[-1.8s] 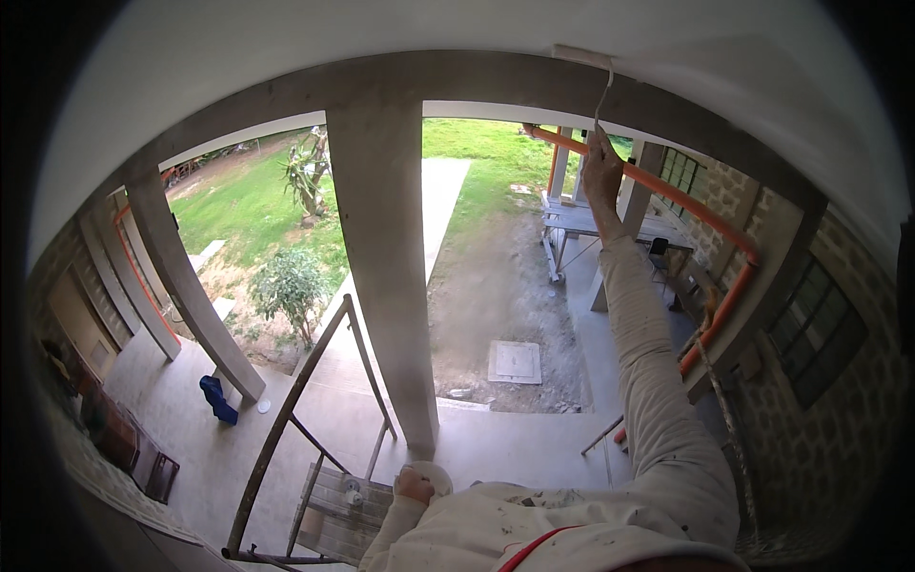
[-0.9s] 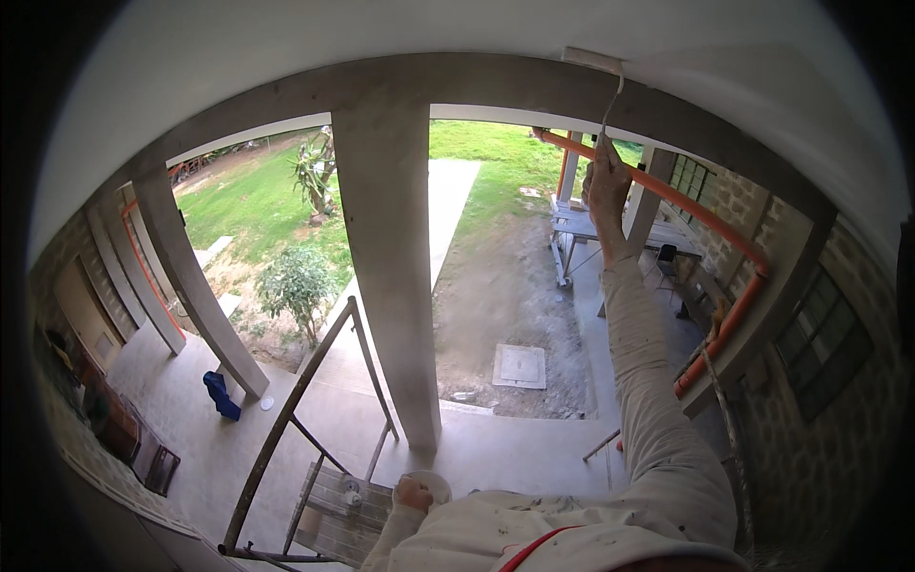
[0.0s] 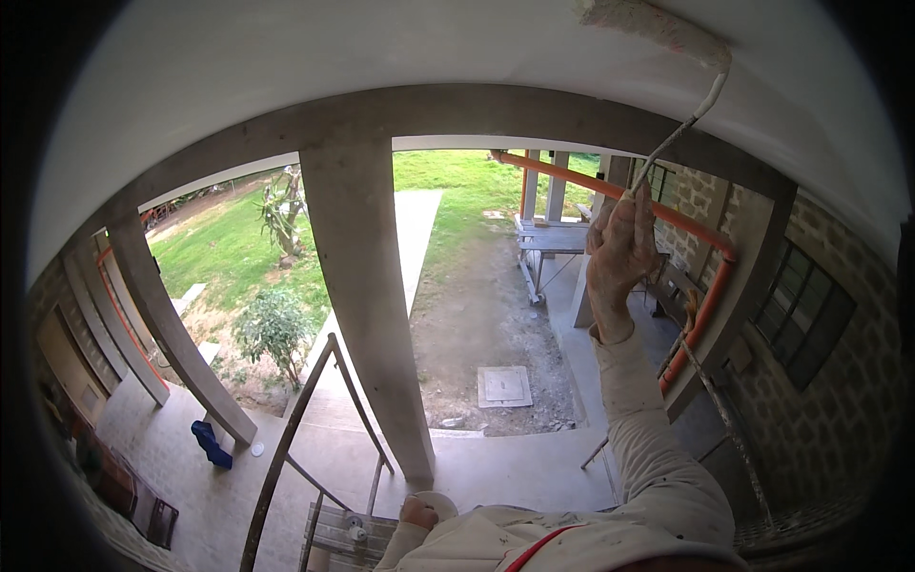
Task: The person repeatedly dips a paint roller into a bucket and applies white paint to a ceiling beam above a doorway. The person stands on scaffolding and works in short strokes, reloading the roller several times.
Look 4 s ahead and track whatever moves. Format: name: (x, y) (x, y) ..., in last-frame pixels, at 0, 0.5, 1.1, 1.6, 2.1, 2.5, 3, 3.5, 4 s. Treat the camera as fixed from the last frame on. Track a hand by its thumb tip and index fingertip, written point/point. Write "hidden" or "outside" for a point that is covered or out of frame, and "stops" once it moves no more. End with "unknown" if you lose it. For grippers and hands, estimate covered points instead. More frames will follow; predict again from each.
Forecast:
small paint roller: (655, 27) (621, 38) (546, 81) (523, 89) (544, 72) (587, 41) (608, 23) (543, 66) (520, 83)
right hand: (619, 208)/(633, 173) (603, 191)/(610, 163) (560, 164)/(561, 154) (536, 134)/(534, 129) (555, 175)/(552, 159) (577, 196)/(584, 166) (586, 196)/(594, 164) (553, 173)/(557, 157) (530, 151)/(533, 141)

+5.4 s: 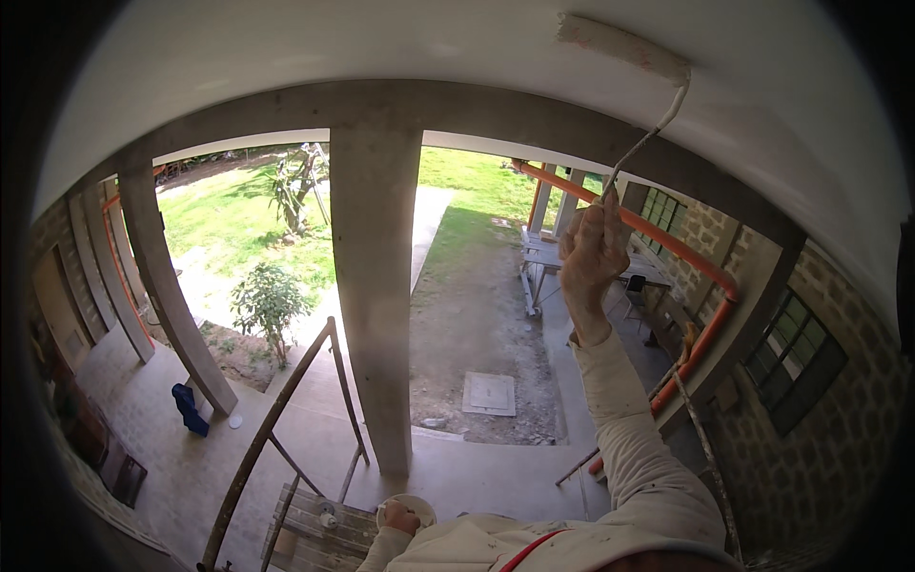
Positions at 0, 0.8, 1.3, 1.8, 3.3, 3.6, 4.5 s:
small paint roller: (623, 47) (564, 81) (543, 96) (529, 91) (557, 23) (515, 51) (445, 219)
right hand: (592, 213)/(604, 180) (560, 182)/(564, 167) (545, 153)/(548, 147) (531, 156)/(531, 147) (523, 187)/(532, 160) (503, 172)/(516, 154) (466, 331)/(470, 310)

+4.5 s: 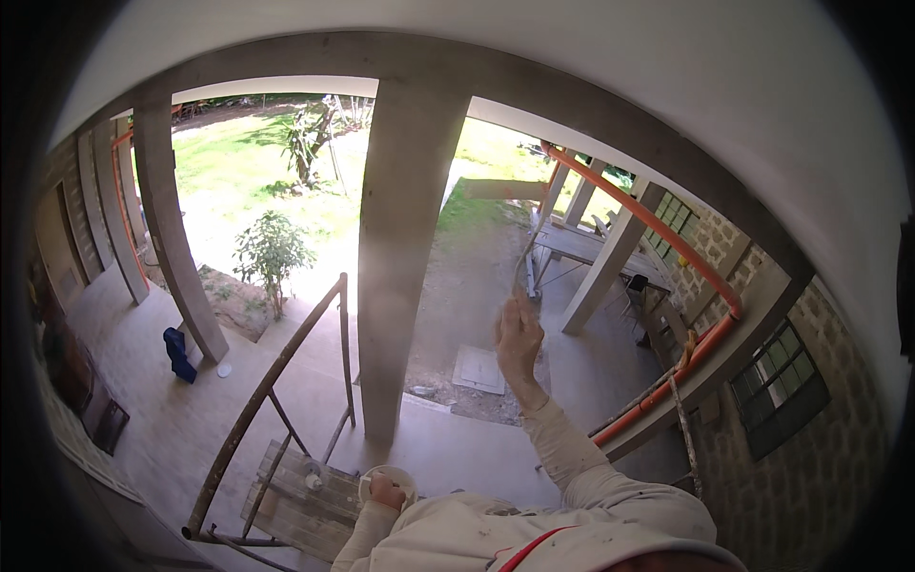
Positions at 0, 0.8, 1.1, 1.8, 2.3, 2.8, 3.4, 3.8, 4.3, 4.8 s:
small paint roller: (503, 190) (428, 451) (420, 478) (425, 500) (419, 502) (416, 503) stops
small white paint bucket: (389, 489) (409, 470) (419, 474) (412, 481) (408, 483) (405, 483) stops
left hand: (397, 491)/(392, 488) (421, 452)/(423, 453) (443, 468)/(438, 463) (437, 464)/(436, 466) (435, 469)/(433, 472) (432, 470)/(431, 472) stops
right hand: (509, 306)/(513, 285) (484, 480)/(486, 471) (474, 485)/(474, 485) (446, 485)/(448, 487) (443, 486)/(448, 487) (444, 489)/(447, 490) (454, 495)/(459, 496) (442, 488)/(443, 491) stops

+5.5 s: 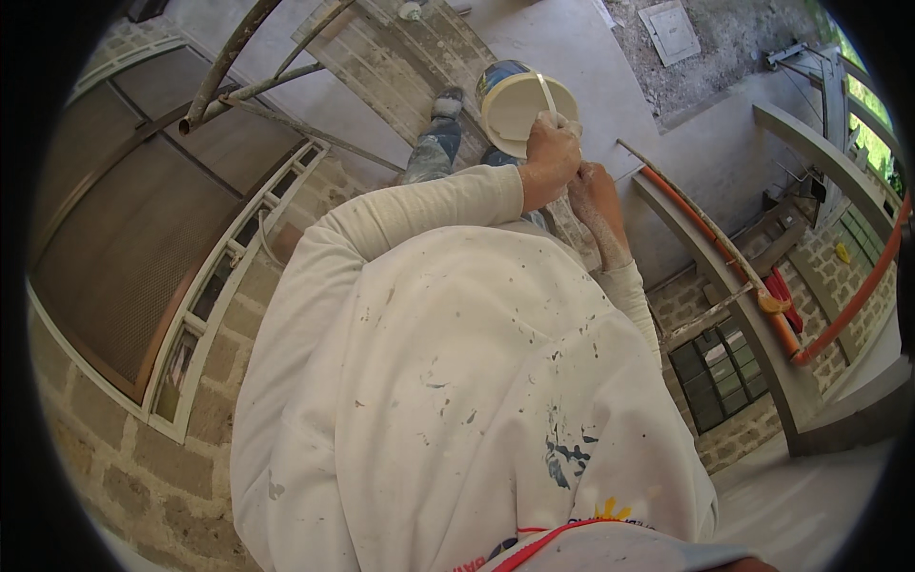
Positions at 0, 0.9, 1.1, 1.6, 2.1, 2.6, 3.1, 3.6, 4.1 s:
small paint roller: (516, 129) (507, 127) (506, 129) (506, 129) (526, 128) (819, 246) hidden hidden hidden
small white paint bucket: (526, 109) (517, 107) (516, 108) (515, 107) (531, 108) (572, 117) (593, 120) (595, 134) (570, 117)
left hand: (575, 129)/(570, 128) (567, 126)/(562, 126) (567, 126)/(561, 124) (564, 122)/(561, 122) (573, 115)/(568, 111) (589, 95)/(591, 102) (597, 121)/(601, 112) (606, 132)/(611, 114) (578, 119)/(583, 107)
right hand: (566, 168)/(567, 167) (559, 169)/(562, 167) (555, 160)/(555, 158) (554, 160)/(554, 159) (590, 218)/(591, 205) (718, 298)/(735, 276) (839, 445)/(854, 437) unknown

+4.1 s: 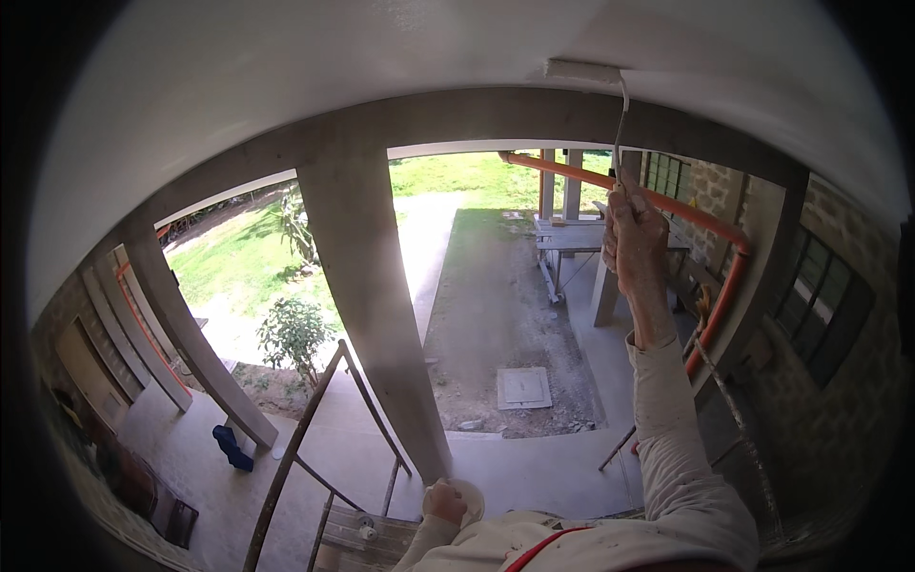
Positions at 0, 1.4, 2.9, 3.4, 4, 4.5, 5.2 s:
small paint roller: (583, 71) (540, 92) (646, 32) (583, 68) (545, 88) (557, 84) (637, 42)
right hand: (614, 190)/(616, 171) (555, 133)/(551, 139) (637, 214)/(646, 182) (599, 180)/(601, 164) (563, 146)/(564, 139) (576, 161)/(571, 151) (630, 210)/(636, 180)

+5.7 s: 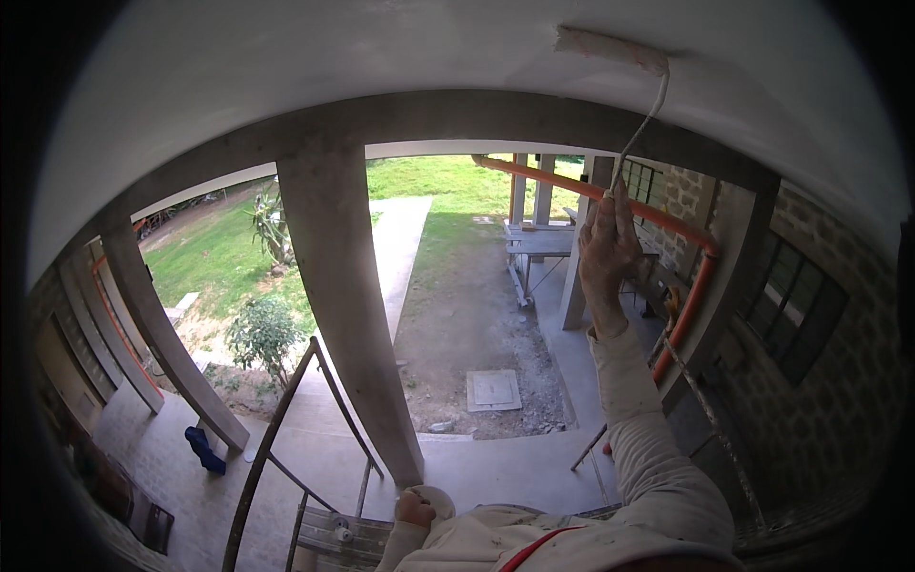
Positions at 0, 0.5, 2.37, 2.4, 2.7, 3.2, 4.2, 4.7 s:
small paint roller: (612, 50) (597, 56) (607, 58) (611, 57) (639, 43) (646, 38) (588, 51) (530, 83)
right hand: (605, 205)/(614, 175) (592, 192)/(598, 168) (594, 197)/(599, 174) (597, 199)/(602, 174) (614, 212)/(626, 180) (612, 209)/(621, 179) (577, 185)/(585, 159) (542, 167)/(543, 157)

